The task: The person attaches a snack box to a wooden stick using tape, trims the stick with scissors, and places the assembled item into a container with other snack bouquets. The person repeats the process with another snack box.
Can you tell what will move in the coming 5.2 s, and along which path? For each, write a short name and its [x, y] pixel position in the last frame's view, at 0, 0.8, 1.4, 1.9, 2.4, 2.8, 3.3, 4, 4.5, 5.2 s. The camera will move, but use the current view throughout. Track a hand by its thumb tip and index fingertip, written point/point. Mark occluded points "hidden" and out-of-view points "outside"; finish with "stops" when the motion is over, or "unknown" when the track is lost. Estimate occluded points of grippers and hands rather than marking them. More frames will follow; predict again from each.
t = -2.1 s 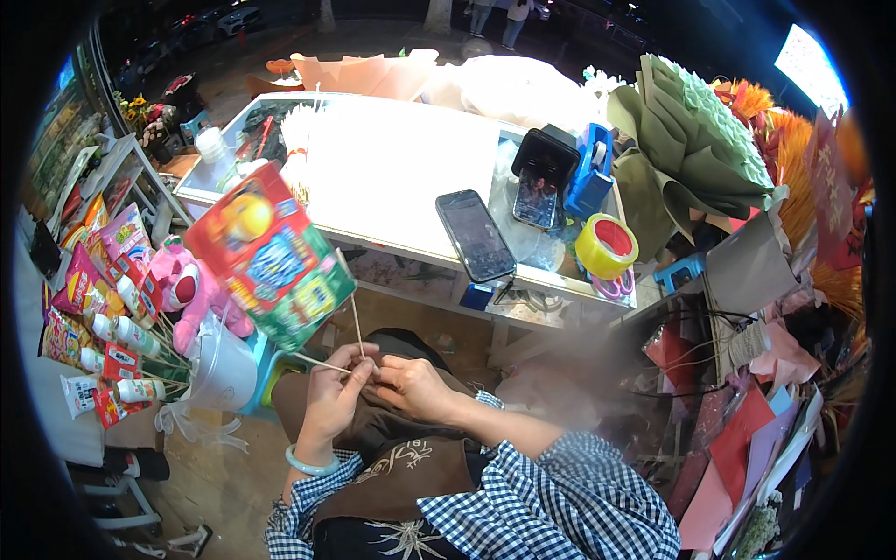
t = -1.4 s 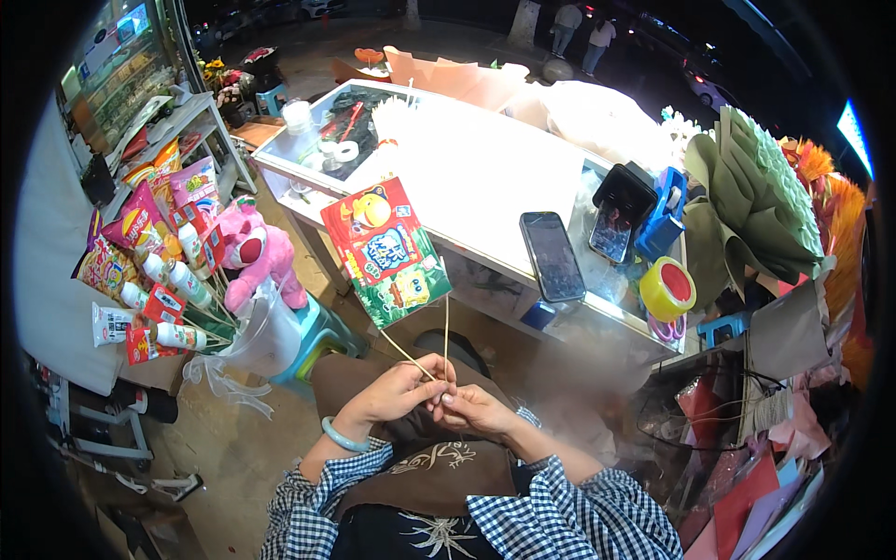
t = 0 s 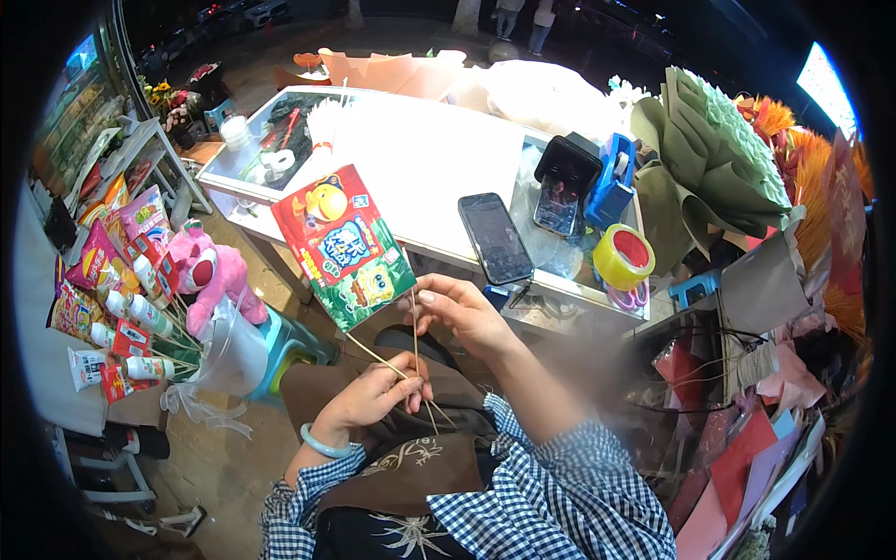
red and green snack box on wooden sticks: [343, 246] [284, 264] [245, 301] [273, 368] [211, 425] [218, 429] [256, 402] [259, 396] [258, 374] [251, 383]
yellow tape roll with red core: [623, 256] [592, 194] [423, 173] stops
purple-handled scissors: [627, 293] [627, 293] [627, 293] [618, 280] [525, 379] [364, 412] [397, 417] [417, 407] [432, 398] [396, 373]
left hand: [420, 381]/[425, 381] [388, 379]/[388, 371] [379, 377]/[374, 370] [394, 370]/[390, 366] [314, 366]/[311, 365] [328, 377]/[324, 374] [360, 389]/[359, 389] [362, 401]/[360, 401] [362, 392]/[359, 392] [366, 398]/[360, 393]
right hand: [421, 297]/[402, 293] [590, 237]/[598, 213] [478, 219]/[475, 193] [635, 283]/[642, 266] [537, 377]/[537, 338] [388, 398]/[375, 393] [411, 419]/[406, 415] [399, 420]/[414, 425] [418, 415]/[423, 419] [386, 401]/[375, 373]

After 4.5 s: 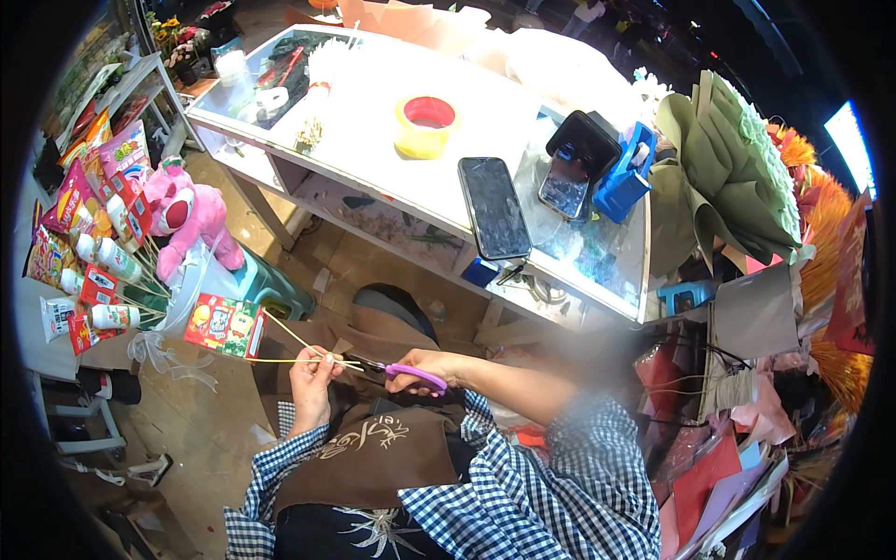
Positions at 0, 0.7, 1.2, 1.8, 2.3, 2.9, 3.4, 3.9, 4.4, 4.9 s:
red and green snack box on wooden sticks: [224, 326] [215, 337] [200, 417] [95, 401] [90, 339] [96, 344] [97, 324] [103, 324] [95, 323] [97, 320]
purple-handled scissors: [402, 372] [367, 344] [331, 364] [354, 366] [371, 357] [371, 358] [376, 360] [372, 359] [355, 348] [225, 300]
left hand: [330, 354]/[328, 354] [333, 363]/[328, 357] [310, 391]/[303, 374] [128, 343]/[119, 337] [142, 320]/[137, 311] [148, 322]/[148, 320] [157, 318]/[151, 315] [162, 314]/[160, 320] [141, 324]/[144, 321] [144, 326]/[144, 323]
right hand: [386, 386]/[391, 390] [354, 370]/[345, 337] [338, 373]/[327, 342] [355, 361]/[353, 345] [372, 356]/[368, 343] [373, 358]/[370, 345] [373, 358]/[373, 345] [371, 360]/[371, 346] [352, 350]/[355, 331] [240, 304]/[240, 287]

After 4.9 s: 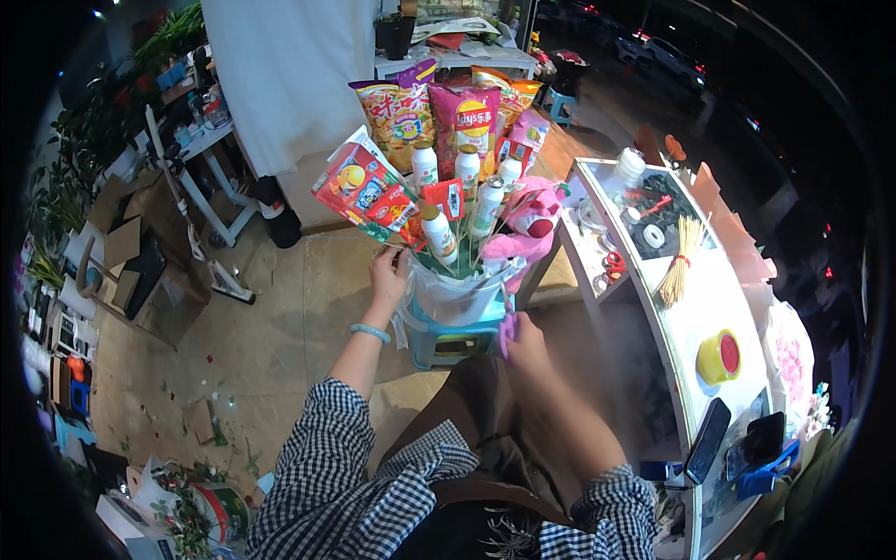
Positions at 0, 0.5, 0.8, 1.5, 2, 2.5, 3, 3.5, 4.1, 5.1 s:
red and green snack box on wooden sticks: [364, 192] [368, 193] [379, 198] [373, 189] [369, 194] [374, 197] [375, 198] [270, 221] [329, 344] [333, 316]
purple-handled scissors: [507, 325] [495, 301] [498, 297] [547, 423] [565, 455] [568, 454] [566, 454] [563, 449] [483, 388] [486, 430]
left hand: [408, 252]/[407, 249] [410, 253]/[411, 246] [419, 253]/[419, 247] [408, 261]/[404, 257] [397, 251]/[396, 241] [428, 249]/[427, 230] [434, 247]/[429, 231] [375, 237]/[374, 234] [439, 345]/[440, 340] [412, 349]/[416, 349]
right hand: [501, 333]/[510, 322] [499, 312]/[510, 306] [501, 310]/[512, 302] [533, 427]/[544, 412] [551, 459]/[565, 445] [552, 459]/[567, 447] [552, 457]/[568, 444] [552, 451]/[569, 434] [466, 382]/[461, 376] [467, 434]/[466, 429]

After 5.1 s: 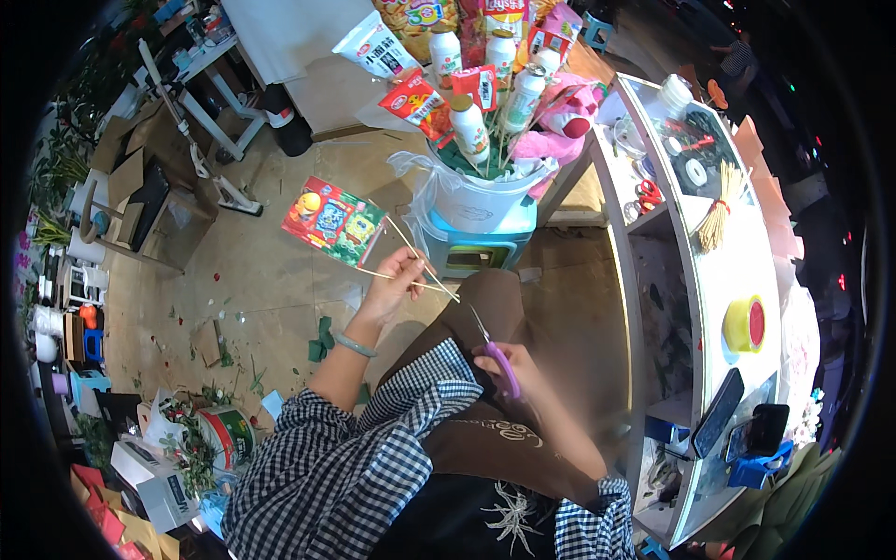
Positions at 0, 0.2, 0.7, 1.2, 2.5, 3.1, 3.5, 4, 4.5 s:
red and green snack box on wooden sticks: [333, 221] [293, 161] [360, 103] [364, 120] [371, 111] [383, 122] [381, 115] [391, 112] [392, 118]
purple-handled scissors: [494, 357] [506, 369] [509, 382] [513, 379] [514, 199] [516, 197] [519, 235] [518, 201] [516, 204]
left hand: [421, 260]/[425, 260] [402, 170]/[405, 169] [436, 147]/[436, 141] [447, 161]/[446, 151] [433, 165]/[433, 163] [449, 181]/[445, 171] [407, 164]/[392, 145] [411, 137]/[395, 116] [420, 143]/[404, 122]
right hand: [474, 360]/[473, 354] [485, 372]/[487, 367] [491, 384]/[495, 383] [497, 378]/[502, 378] [518, 205]/[527, 200] [519, 205]/[528, 200] [519, 243]/[531, 233] [517, 217]/[529, 207] [515, 215]/[526, 205]

